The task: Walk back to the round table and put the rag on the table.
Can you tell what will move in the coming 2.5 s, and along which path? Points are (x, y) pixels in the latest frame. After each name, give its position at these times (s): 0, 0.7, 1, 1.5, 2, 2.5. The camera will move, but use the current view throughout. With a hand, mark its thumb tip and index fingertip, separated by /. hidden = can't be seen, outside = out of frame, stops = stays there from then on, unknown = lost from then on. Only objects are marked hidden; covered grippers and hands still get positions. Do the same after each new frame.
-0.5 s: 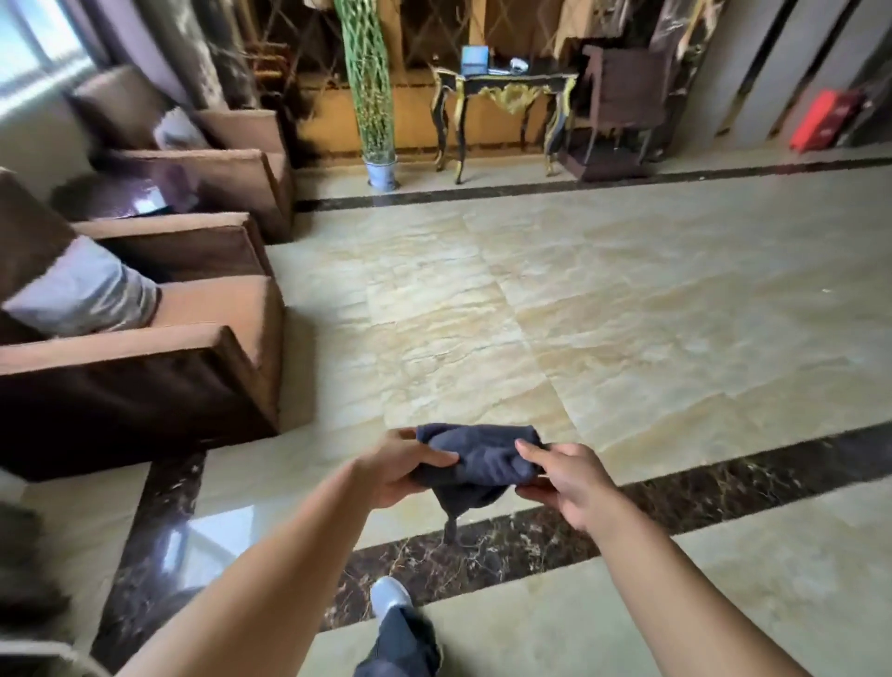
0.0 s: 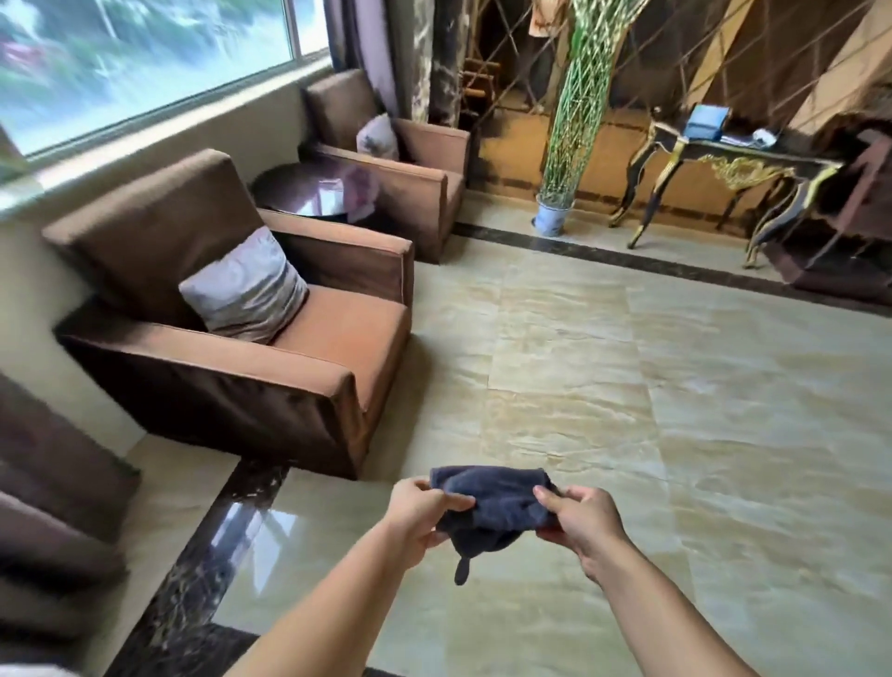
dark blue rag: (489, 504) (495, 255) (489, 215) (475, 158) (407, 151) (365, 175)
left hand: (474, 507)/(462, 497) (483, 253)/(479, 249) (478, 213)/(474, 214) (465, 155)/(462, 155) (401, 152)/(396, 151) (360, 175)/(353, 181)
right hand: (532, 493)/(538, 500) (516, 253)/(523, 256) (506, 212)/(511, 214) (489, 158)/(492, 159) (415, 150)/(420, 146) (370, 168)/(372, 172)

